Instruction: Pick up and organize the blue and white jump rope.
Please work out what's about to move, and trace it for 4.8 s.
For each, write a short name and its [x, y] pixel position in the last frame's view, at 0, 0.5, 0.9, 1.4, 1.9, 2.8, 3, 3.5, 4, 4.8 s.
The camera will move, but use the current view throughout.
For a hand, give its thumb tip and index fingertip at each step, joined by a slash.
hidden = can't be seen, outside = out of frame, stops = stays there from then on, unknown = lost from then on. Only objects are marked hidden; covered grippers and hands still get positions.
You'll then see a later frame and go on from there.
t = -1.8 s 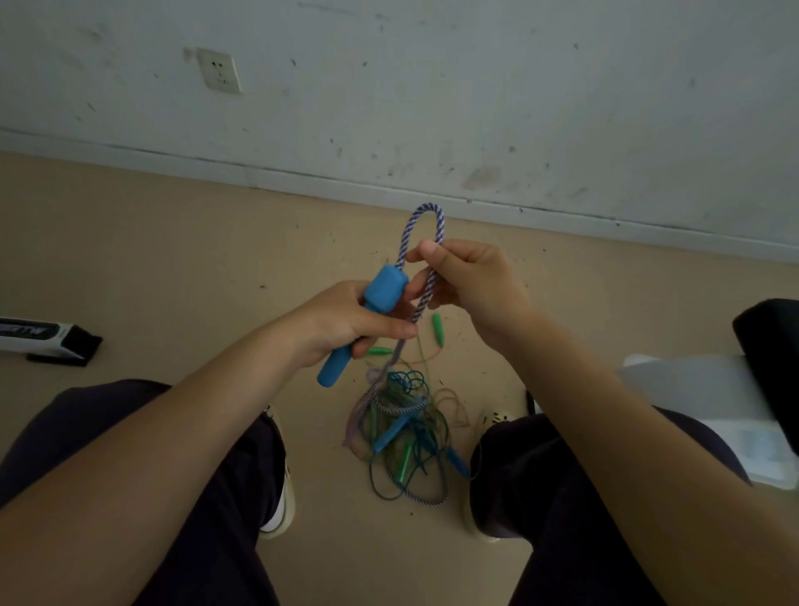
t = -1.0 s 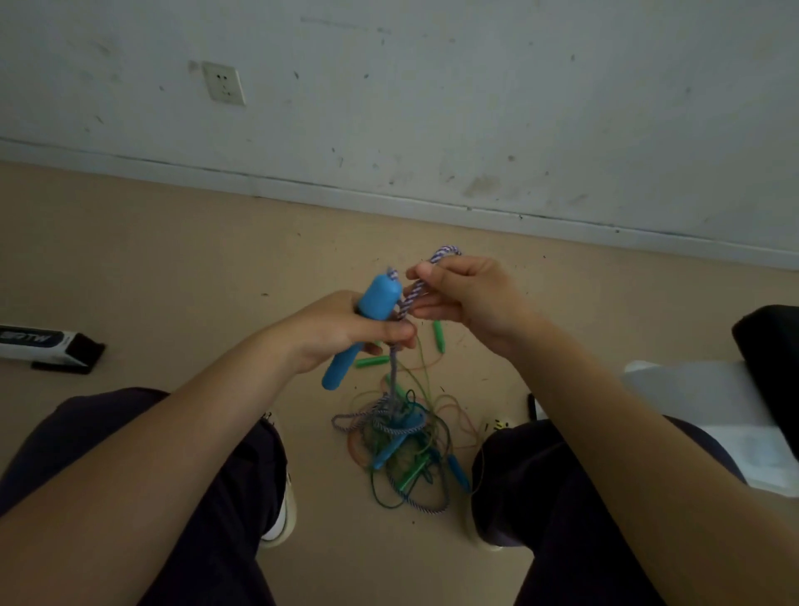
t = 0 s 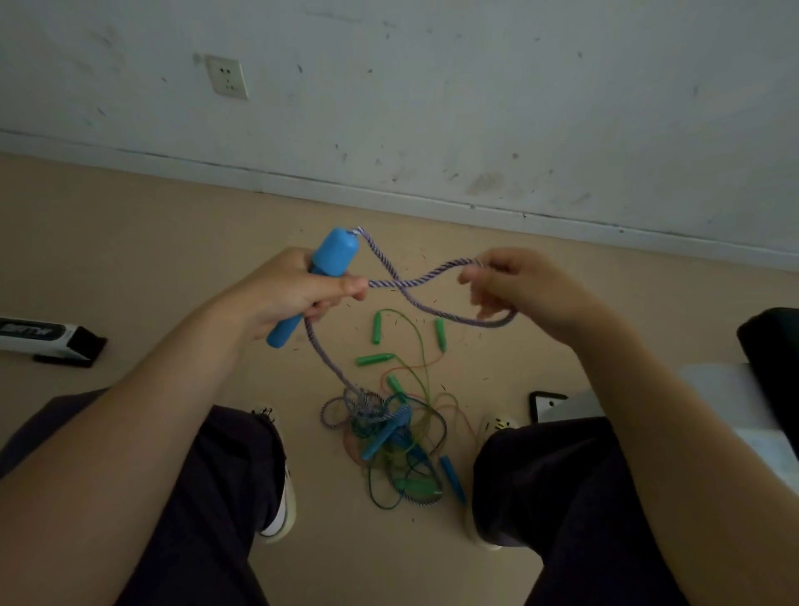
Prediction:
blue and white jump rope: [335, 256] [335, 243] [374, 268] [375, 276] [370, 272] [372, 272] [364, 263] [369, 260] [366, 258] [355, 252]
left hand: [371, 281]/[363, 294] [374, 265]/[366, 283] [410, 294]/[385, 307] [409, 303]/[386, 319] [403, 298]/[394, 312] [401, 302]/[392, 311] [391, 290]/[388, 300] [402, 287]/[387, 303] [401, 284]/[389, 298] [390, 276]/[381, 289]
right hand: [465, 273]/[464, 285] [429, 264]/[436, 287] [389, 313]/[401, 327] [405, 319]/[410, 332] [415, 301]/[423, 320] [419, 306]/[423, 298] [425, 289]/[434, 299] [424, 292]/[426, 302] [425, 286]/[426, 299] [423, 293]/[425, 297]

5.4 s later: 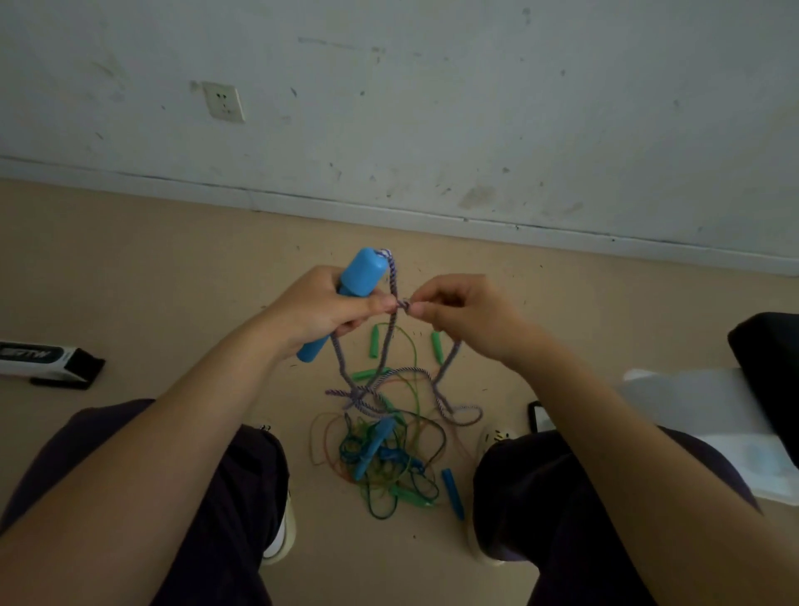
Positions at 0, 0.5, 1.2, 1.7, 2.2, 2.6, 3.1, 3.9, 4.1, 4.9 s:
blue and white jump rope: [362, 275] [353, 265] [348, 271] [349, 273] [347, 279] [352, 274] [335, 267] [371, 284] [347, 266] [368, 291]
left hand: [395, 298]/[378, 310] [390, 288]/[375, 302] [382, 290]/[374, 301] [381, 296]/[377, 306] [375, 306]/[365, 314] [383, 299]/[372, 305] [369, 291]/[357, 303] [399, 313]/[394, 323] [378, 293]/[369, 302] [397, 312]/[385, 324]
right hand: [408, 305]/[408, 308] [427, 291]/[430, 289] [442, 286]/[442, 280] [441, 284]/[441, 282] [451, 273]/[456, 282] [433, 283]/[443, 297] [456, 257]/[474, 288] [400, 316]/[406, 325] [436, 279]/[434, 298] [410, 307]/[407, 305]

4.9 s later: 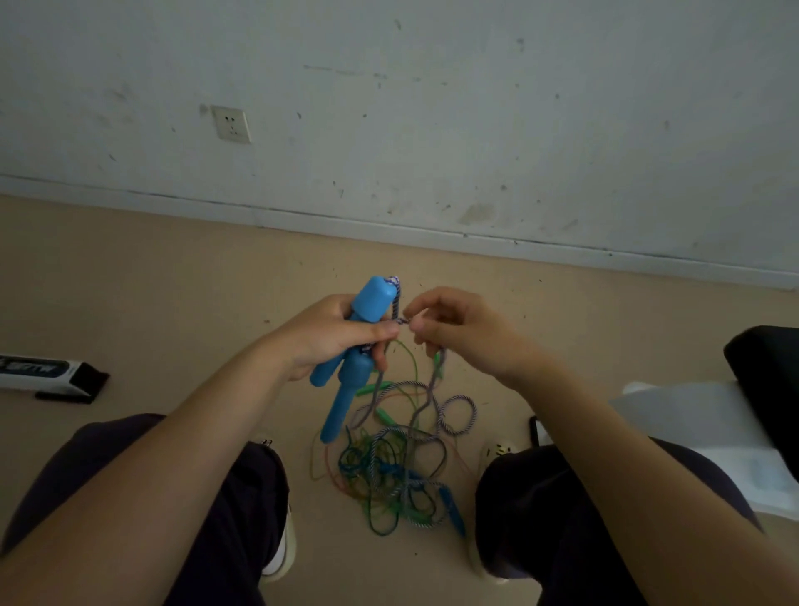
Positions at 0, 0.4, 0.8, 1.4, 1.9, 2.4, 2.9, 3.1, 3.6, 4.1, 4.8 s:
blue and white jump rope: [371, 306] [388, 316] [391, 335] [404, 336] [405, 305] [366, 276] [412, 383] [415, 387] [401, 312] [387, 278] [369, 272]
left hand: [398, 327]/[387, 338] [405, 349]/[405, 325] [412, 361]/[421, 351] [407, 373]/[402, 371] [401, 334]/[396, 347] [370, 306]/[362, 310] [419, 372]/[380, 393] [421, 365]/[378, 396] [383, 315]/[394, 316] [382, 277]/[381, 266] [365, 277]/[348, 284]
right hand: [411, 322]/[408, 319] [449, 278]/[447, 286] [401, 308]/[401, 301] [421, 294]/[423, 298] [453, 262]/[444, 274] [422, 315]/[412, 326] [390, 342]/[416, 328] [389, 342]/[417, 333] [413, 299]/[407, 287] [391, 321]/[377, 324] [376, 329]/[390, 346]

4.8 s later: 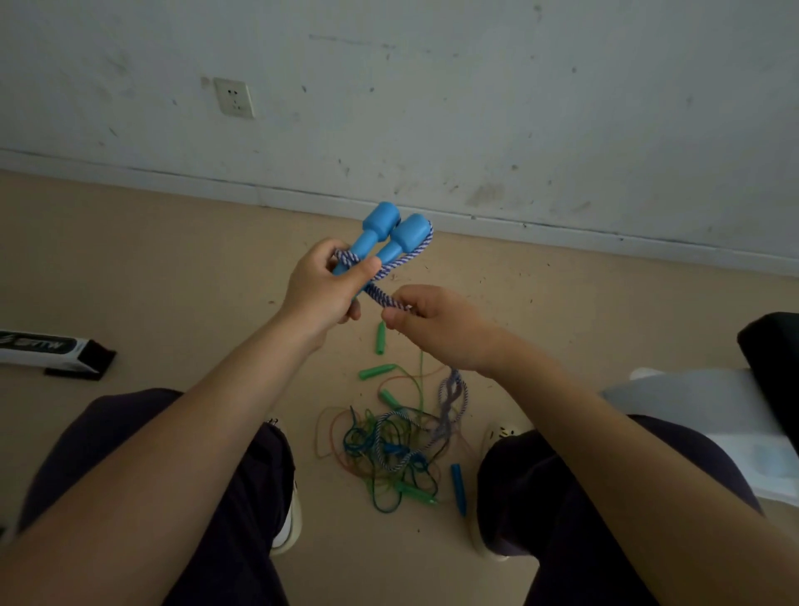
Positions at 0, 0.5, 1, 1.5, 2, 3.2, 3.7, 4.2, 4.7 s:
blue and white jump rope: [377, 250] [428, 314] [428, 335] [427, 321] [408, 266] [413, 318] [405, 319] stops
left hand: [373, 256]/[356, 263] [421, 313]/[420, 313] [430, 334]/[408, 328] [426, 323]/[431, 290] [406, 265]/[402, 270] [428, 336]/[417, 308] [427, 336]/[413, 298] [428, 348]/[380, 364] [426, 337]/[374, 342]
right hand: [384, 308]/[398, 326] [439, 271]/[446, 279] [411, 294]/[435, 283] [413, 286]/[424, 292] [391, 299]/[378, 286] [417, 285]/[428, 291] [406, 279]/[420, 292] [400, 293]/[421, 303] [398, 289]/[427, 287]

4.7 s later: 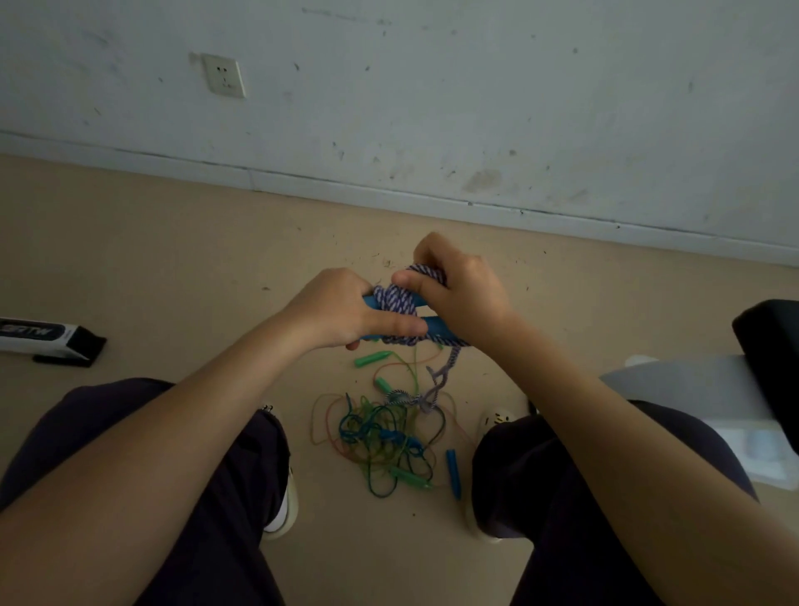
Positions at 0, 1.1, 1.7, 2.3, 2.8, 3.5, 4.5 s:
blue and white jump rope: [401, 307] [396, 271] [376, 230] [390, 280] [417, 319] [394, 262] [406, 310]
left hand: [424, 323]/[371, 328] [405, 274]/[370, 302] [390, 252]/[366, 268] [403, 306]/[377, 308] [432, 335]/[376, 338] [417, 278]/[374, 293] [415, 332]/[361, 325]
right hand: [395, 274]/[425, 272] [420, 257]/[404, 256] [392, 276]/[390, 304] [421, 261]/[427, 282] [390, 287]/[425, 269] [417, 263]/[407, 253] [401, 281]/[433, 286]

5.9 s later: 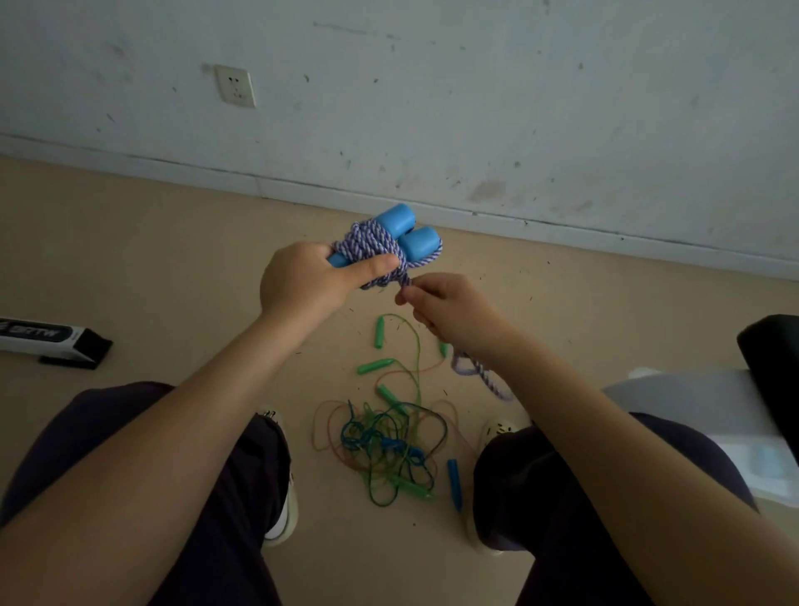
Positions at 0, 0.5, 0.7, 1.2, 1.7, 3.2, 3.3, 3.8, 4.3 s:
blue and white jump rope: [380, 246] [405, 299] [417, 313] [407, 337] [406, 353] [376, 284] [346, 260] [379, 281] [368, 269]
left hand: [398, 255]/[339, 287] [420, 318]/[357, 319] [433, 338]/[362, 323] [438, 347]/[422, 323] [430, 364]/[426, 333] [404, 294]/[376, 258] [376, 267]/[345, 246] [405, 297]/[385, 259] [393, 274]/[365, 251]
right hand: [407, 288]/[399, 304] [423, 279]/[447, 296] [424, 278]/[446, 287] [391, 302]/[421, 308] [398, 311]/[418, 293] [404, 323]/[393, 309] [408, 320]/[395, 314] [405, 314]/[421, 267] [397, 297]/[402, 319]

